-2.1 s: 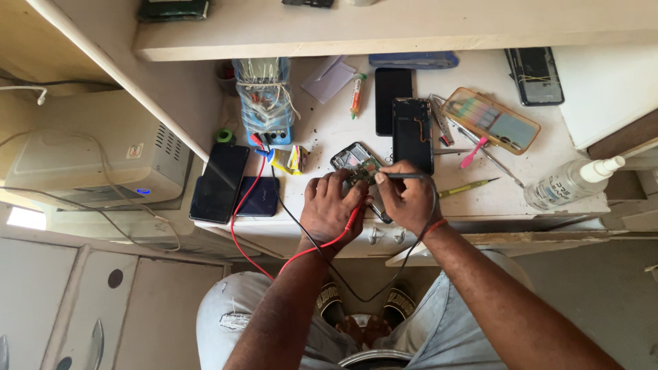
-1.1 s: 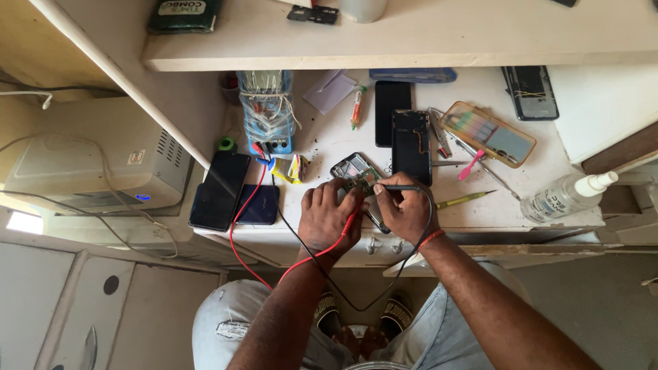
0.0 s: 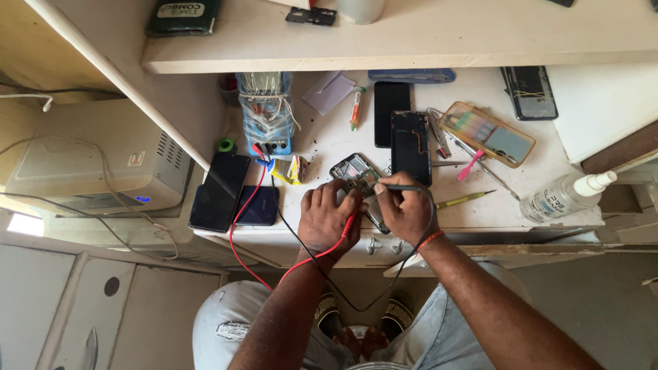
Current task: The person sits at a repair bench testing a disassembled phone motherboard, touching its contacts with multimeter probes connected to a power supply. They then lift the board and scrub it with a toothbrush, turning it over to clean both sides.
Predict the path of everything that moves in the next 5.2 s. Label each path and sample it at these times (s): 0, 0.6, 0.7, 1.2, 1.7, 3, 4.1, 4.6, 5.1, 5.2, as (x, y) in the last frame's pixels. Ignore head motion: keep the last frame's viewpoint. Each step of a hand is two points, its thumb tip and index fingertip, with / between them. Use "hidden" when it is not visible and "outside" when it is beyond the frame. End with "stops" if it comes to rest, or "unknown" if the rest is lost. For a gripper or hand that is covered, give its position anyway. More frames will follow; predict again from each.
red multimeter probe: (349, 223) (348, 215) (348, 215) (350, 215) (349, 216) (348, 217) (344, 212) (344, 205) (361, 186) (357, 186)
black multimeter probe: (398, 187) (398, 186) (398, 186) (399, 186) (398, 185) (401, 186) (399, 191) (399, 187) (412, 182) (404, 181)
left hand: (364, 207)/(358, 187) (364, 202)/(358, 188) (364, 202)/(358, 187) (365, 201)/(359, 186) (364, 201)/(358, 185) (364, 202)/(358, 186) (359, 201)/(347, 186) (358, 195)/(348, 183) (373, 177)/(363, 167) (370, 177)/(359, 166)
right hand: (378, 185)/(382, 184) (378, 184)/(382, 181) (378, 184)/(382, 180) (379, 183)/(383, 180) (379, 183)/(382, 181) (382, 181)/(386, 180) (384, 184)/(388, 174) (383, 182)/(388, 174) (403, 175)/(403, 167) (396, 176)/(398, 167)

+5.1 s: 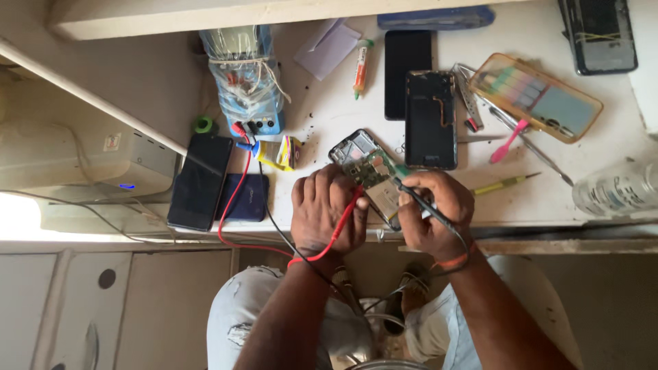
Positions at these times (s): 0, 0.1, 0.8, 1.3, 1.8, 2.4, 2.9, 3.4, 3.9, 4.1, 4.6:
black multimeter probe: (423, 203) (412, 202) (397, 200) (397, 194) stops
right hand: (410, 192)/(411, 181) (401, 192)/(403, 181) (383, 189)/(383, 182) (385, 184)/(381, 174) stops

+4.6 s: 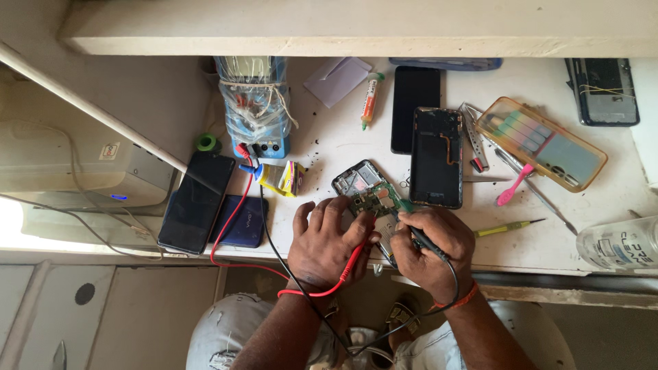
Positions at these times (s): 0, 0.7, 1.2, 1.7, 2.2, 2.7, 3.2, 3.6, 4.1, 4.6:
red multimeter probe: (355, 256) (355, 256) (360, 259) (361, 263) (361, 263) (358, 264) (337, 291) outside hidden hidden
black multimeter probe: (423, 238) (424, 237) (435, 242) (436, 246) (439, 246) (439, 253) (432, 280) outside hidden hidden
left hand: (377, 236)/(369, 211) (376, 237)/(371, 210) (382, 239)/(377, 214) (382, 244)/(377, 217) (382, 244)/(378, 218) (379, 244)/(371, 219) (356, 281)/(341, 250) outside outside (269, 337)/(302, 304)
right hand: (407, 223)/(405, 214) (409, 221)/(407, 213) (416, 226)/(416, 216) (416, 229)/(416, 221) (418, 228)/(418, 220) (420, 232)/(423, 225) (412, 251)/(415, 241) outside outside outside/(348, 296)

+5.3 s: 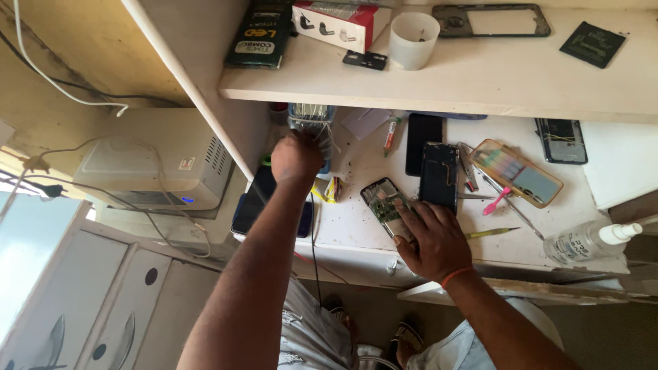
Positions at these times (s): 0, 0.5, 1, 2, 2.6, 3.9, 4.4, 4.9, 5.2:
green phone motherboard: (390, 207) (390, 207) (390, 207) (400, 215) (438, 246) (455, 265) (379, 266) (361, 264) (368, 263)
pink toothbrush: (497, 200) (497, 200) (497, 200) (497, 200) (497, 200) (497, 200) (497, 200) (498, 185) (538, 177)
left hand: (314, 126)/(307, 141) (309, 141)/(299, 131) (322, 152)/(305, 146) (390, 250)/(377, 227) (420, 328)/(404, 254) outside/(408, 278) (361, 270)/(385, 256) (322, 261)/(377, 251) (341, 266)/(376, 246)
right hand: (398, 236)/(400, 201) (395, 237)/(398, 203) (395, 237)/(397, 201) (411, 252)/(420, 212) (453, 318)/(472, 253) (481, 366)/(493, 282) (452, 270)/(464, 237) (503, 200)/(504, 195) (560, 192)/(570, 195)

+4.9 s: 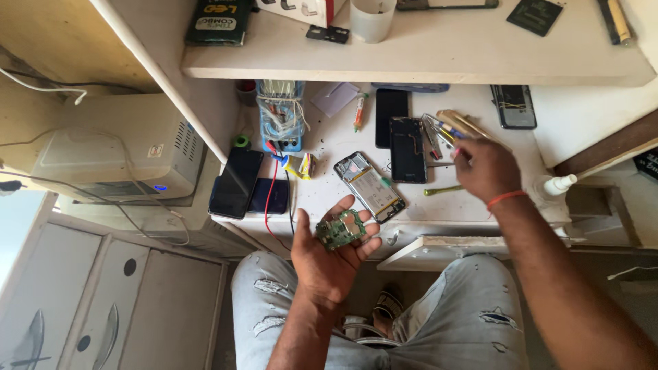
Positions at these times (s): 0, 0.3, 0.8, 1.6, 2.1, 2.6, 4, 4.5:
green phone motherboard: (340, 230) (347, 230) (372, 244) (391, 254) (405, 252) (406, 249) (441, 289) (438, 284)
pink toothbrush: (460, 150) (492, 141) (484, 187) (430, 280) (430, 262) (440, 264) (510, 294) (565, 291)
left hand: (303, 211)/(350, 200) (320, 214)/(349, 197) (320, 203)/(396, 205) (311, 220)/(415, 207) (326, 217)/(428, 202) (326, 217)/(424, 201) (362, 218)/(474, 245) (368, 217)/(473, 242)
right hand: (455, 153)/(455, 149) (495, 138)/(503, 140) (482, 183)/(475, 184) (438, 304)/(439, 287) (450, 300)/(442, 283) (459, 297)/(450, 280) (546, 315)/(500, 317) (577, 298)/(564, 335)

